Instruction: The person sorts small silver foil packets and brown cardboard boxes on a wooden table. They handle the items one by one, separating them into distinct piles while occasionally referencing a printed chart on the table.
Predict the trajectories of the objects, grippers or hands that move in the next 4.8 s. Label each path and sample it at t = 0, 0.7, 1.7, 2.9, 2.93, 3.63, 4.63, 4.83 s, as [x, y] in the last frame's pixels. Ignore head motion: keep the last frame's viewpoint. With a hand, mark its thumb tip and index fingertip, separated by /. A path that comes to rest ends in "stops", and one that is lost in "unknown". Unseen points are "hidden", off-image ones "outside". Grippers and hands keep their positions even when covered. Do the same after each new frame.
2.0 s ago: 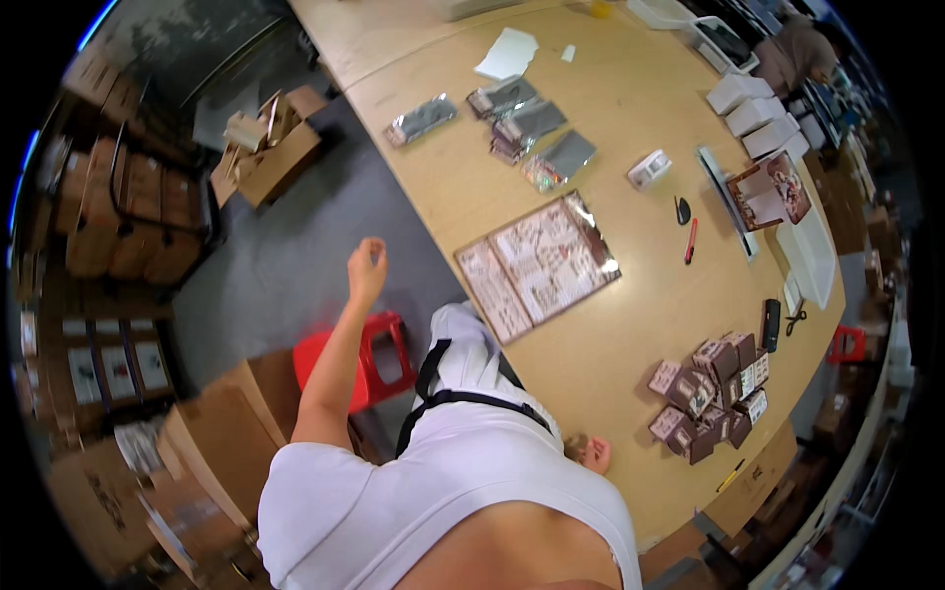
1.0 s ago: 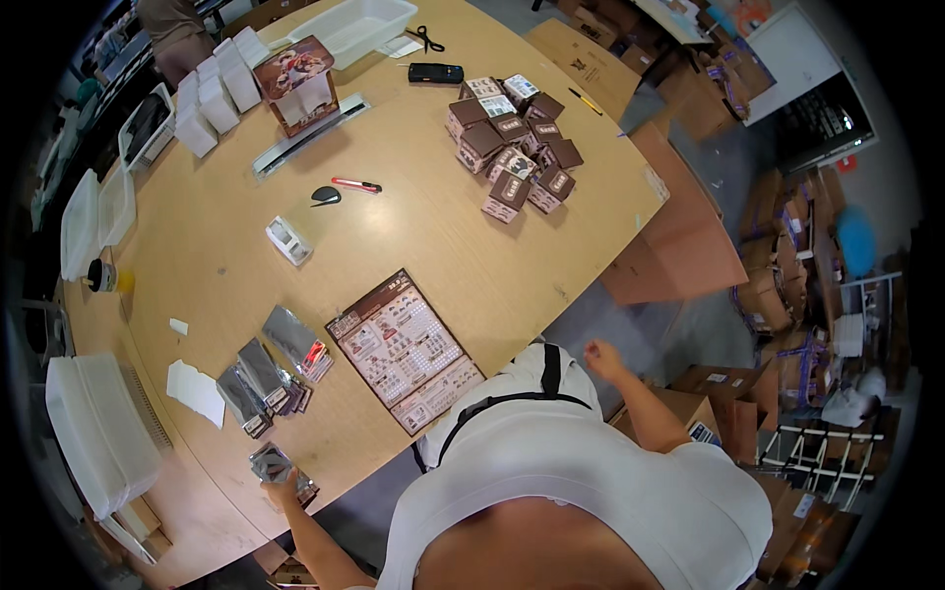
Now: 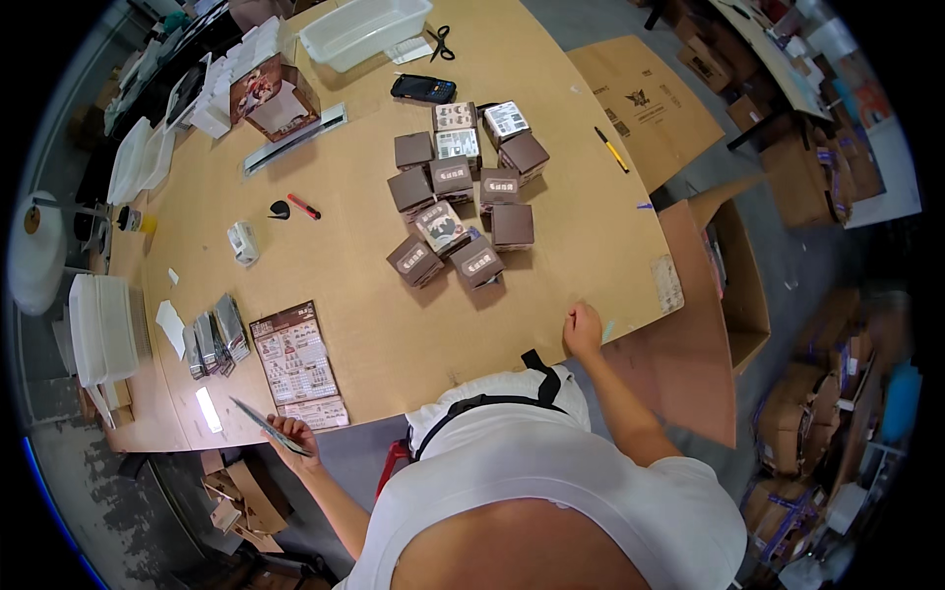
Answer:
bunch of silver foil packets: [270, 426] [308, 388] [343, 364] [347, 369] [347, 369] [353, 366] [401, 313] [413, 333]
left hand: [263, 429]/[270, 417] [295, 389]/[300, 374] [326, 369]/[338, 354] [333, 364]/[343, 361] [333, 364]/[343, 362] [335, 362]/[347, 355] [412, 302]/[395, 280] [428, 326]/[420, 301]
right hand: [571, 316]/[574, 314] [565, 309]/[568, 312] [565, 308]/[569, 308] [568, 305]/[574, 306] [568, 305]/[574, 306] [561, 308]/[566, 307] [571, 301]/[575, 303] [555, 290]/[557, 291]

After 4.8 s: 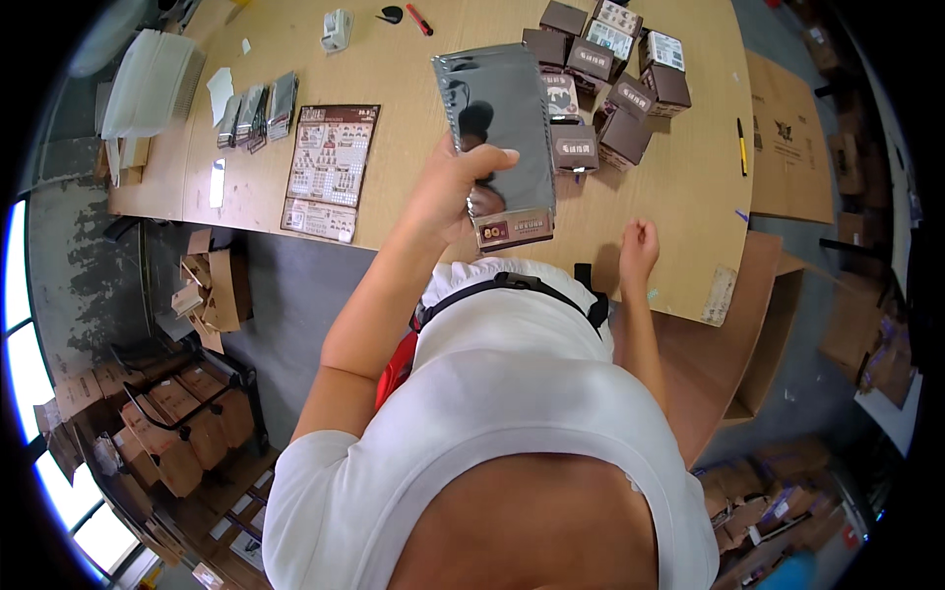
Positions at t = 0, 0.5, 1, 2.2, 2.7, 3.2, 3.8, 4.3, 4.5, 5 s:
bunch of silver foil packets: [498, 143] [516, 228] [530, 228] [379, 220] [289, 227] [310, 214] [245, 188] [197, 215] [198, 208] [205, 205]
printed chart: [329, 171] [329, 171] [329, 171] [329, 171] [329, 166] [344, 168] [350, 159] stops
left hand: [508, 157]/[510, 133] [500, 237]/[527, 217] [520, 245]/[529, 220] [359, 222]/[385, 212] [280, 230]/[289, 222] [297, 215]/[311, 207] [241, 186]/[254, 182] [157, 199]/[154, 207] [157, 192]/[153, 199] [166, 196]/[160, 204]
right hand: [629, 224]/[629, 226] [548, 231]/[559, 221] [583, 220]/[587, 225] [412, 205]/[419, 209] [358, 196]/[363, 186] [388, 185]/[386, 163] [396, 177]/[396, 159] stops

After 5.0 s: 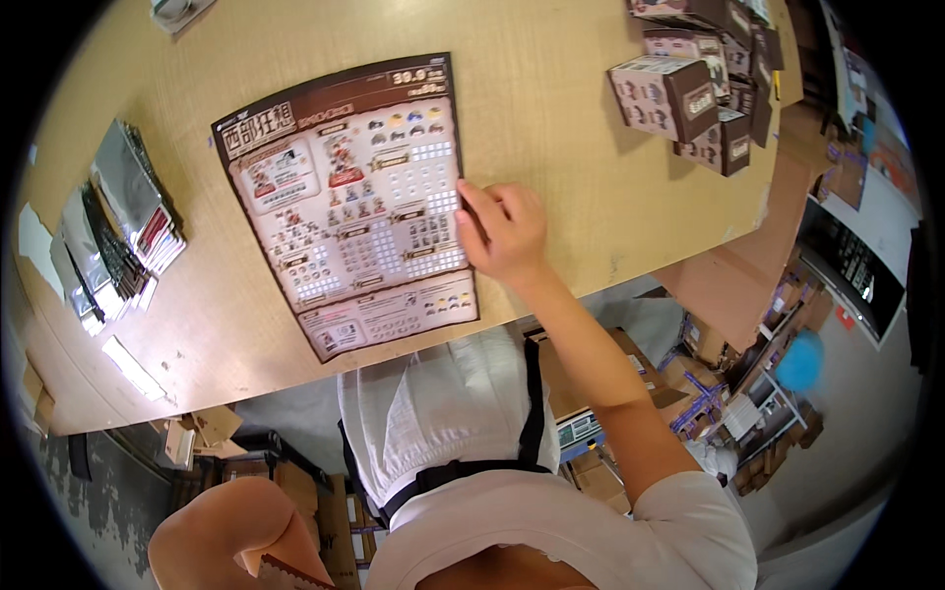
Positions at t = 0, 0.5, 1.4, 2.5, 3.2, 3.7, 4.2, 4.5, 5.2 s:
bunch of silver foil packets: [292, 574] [313, 584] [289, 318] [298, 307] [296, 305] [285, 305] [215, 316] [201, 303] [241, 285]
printed chart: [359, 211] [361, 215] [360, 214] [359, 213] [358, 215] [357, 216] [357, 223] [362, 216] [390, 184]
left hand: outside outside [281, 341]/[298, 253] [288, 323]/[301, 244] [288, 324]/[302, 242] [265, 325]/[285, 257] [208, 328]/[193, 313] [195, 323]/[165, 313] [641, 150]/[677, 80]
right hand: [467, 212]/[466, 189] [470, 210]/[469, 185] [474, 208]/[472, 182] [472, 208]/[471, 180] [472, 207]/[471, 179] [472, 207]/[475, 180] [473, 204]/[483, 180] [469, 206]/[477, 186] [489, 237]/[478, 213]

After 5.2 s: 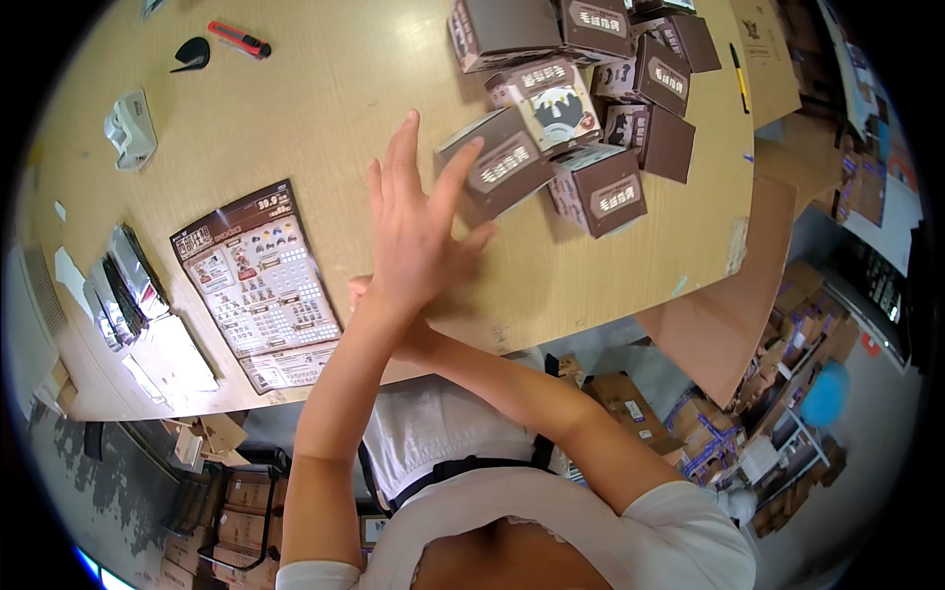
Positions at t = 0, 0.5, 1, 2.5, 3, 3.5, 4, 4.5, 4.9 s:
small brown printed box: [495, 162] [466, 204] [442, 212] [364, 243] [368, 242] [366, 248] [378, 256] stops
small brown printed box: [598, 189] [598, 189] [595, 183] [453, 228] stops
small brown printed box: [546, 106] [546, 106] [546, 106] [545, 109] [521, 130] [411, 97] [364, 173] [366, 172] [373, 171]
small brown printed box: [502, 29] [502, 29] [502, 29] [502, 29] [502, 29] [502, 29] [502, 29] [503, 32] [497, 53]
left hand: [472, 227]/[470, 146] [452, 214]/[398, 154] [419, 209]/[384, 175] [347, 301]/[329, 263] [359, 283]/[343, 233] [345, 244]/[318, 201] [351, 231]/[339, 186] [358, 226]/[345, 184] [362, 228]/[350, 185]
right hand: [358, 315]/[349, 296] [534, 260]/[541, 239] [577, 222]/[625, 184] [532, 153]/[573, 99] [541, 183]/[591, 111] [427, 173]/[397, 166] [569, 61]/outside [536, 60]/outside [567, 71]/outside

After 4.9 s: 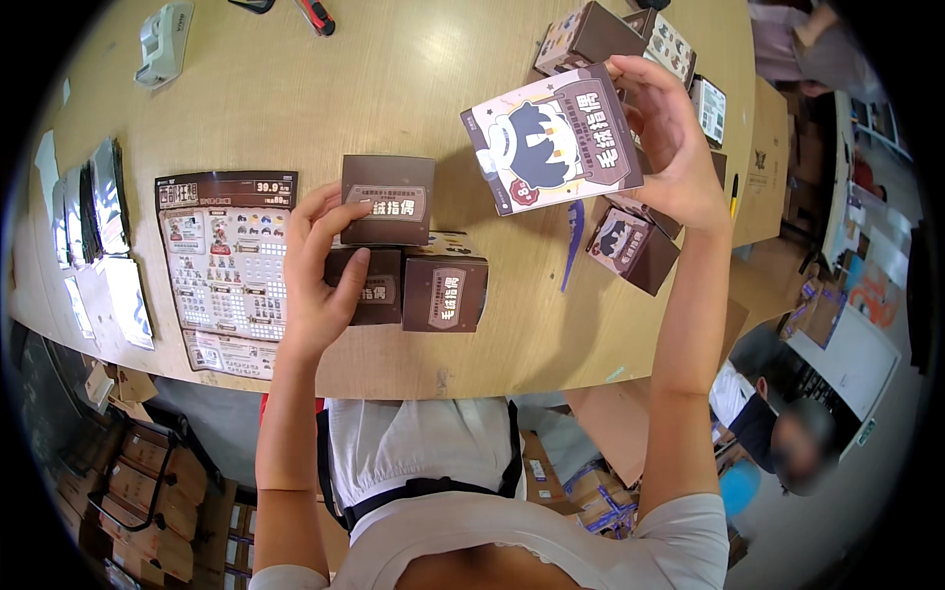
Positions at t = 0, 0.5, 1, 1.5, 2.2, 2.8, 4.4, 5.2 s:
small brown printed box: [551, 140] [408, 115] [387, 95] stops
small brown printed box: [639, 138] [639, 138] [615, 126] [499, 147] stops
small brown printed box: [586, 38] [586, 38] [586, 38] [586, 38] [525, 28] [490, 46] stops
small brown printed box: [632, 248] [632, 248] [632, 248] [632, 248] [632, 248] [639, 252] [515, 283] [515, 283]
small brown printed box: [661, 194] [661, 194] [661, 194] [661, 194] [661, 194] [661, 194] [634, 203] [561, 206]
left hand: [358, 252]/[364, 208] [349, 252]/[350, 207] [351, 249]/[350, 205] [351, 246]/[349, 204] [343, 248]/[343, 204] [337, 245]/[341, 201] [334, 245]/[338, 201] [342, 244]/[340, 202]
right hand: [604, 185]/[617, 64] [440, 139]/[404, 77] [602, 164]/[616, 96] [585, 103]/[607, 38] [511, 52]/outside [632, 275]/[681, 225] [587, 274]/[641, 228] [697, 189]/[726, 172]

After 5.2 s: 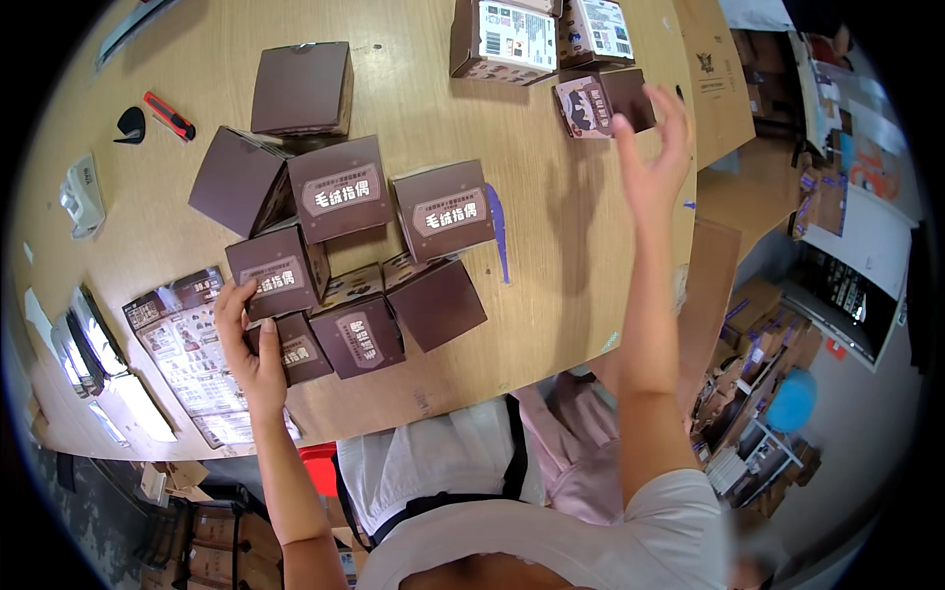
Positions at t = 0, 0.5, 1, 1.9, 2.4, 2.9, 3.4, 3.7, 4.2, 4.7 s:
small brown printed box: [602, 103] [576, 115] [559, 135] [550, 145] [550, 145] [550, 145] [550, 145] [550, 145] [550, 145] hidden
small brown printed box: [596, 32] [596, 32] [596, 32] [616, 74] [611, 68] [611, 68] hidden hidden hidden hidden
small brown printed box: [505, 41] [505, 41] [505, 41] [505, 41] [505, 41] [483, 37] [531, 17] [571, 21] [586, 14] [669, 114]
small brown printed box: outside outside outside outside outside outside outside [442, 13] [441, 2] [428, 67]
left hand: [265, 319]/[249, 285] [265, 322]/[249, 286] [267, 321]/[251, 285] [265, 324]/[251, 286] [265, 321]/[252, 286] [267, 320]/[253, 285] [270, 321]/[257, 286] [269, 321]/[256, 285] [268, 320]/[255, 285] [392, 336]/[234, 230]
right hand: [612, 121]/[641, 88] [604, 117]/[614, 70] [569, 158]/[577, 92] [606, 121]/[632, 79] [641, 102]/[670, 71] [484, 45]/outside [613, 13]/[555, 0] [651, 32]/outside [658, 33]/outside [711, 153]/[630, 67]

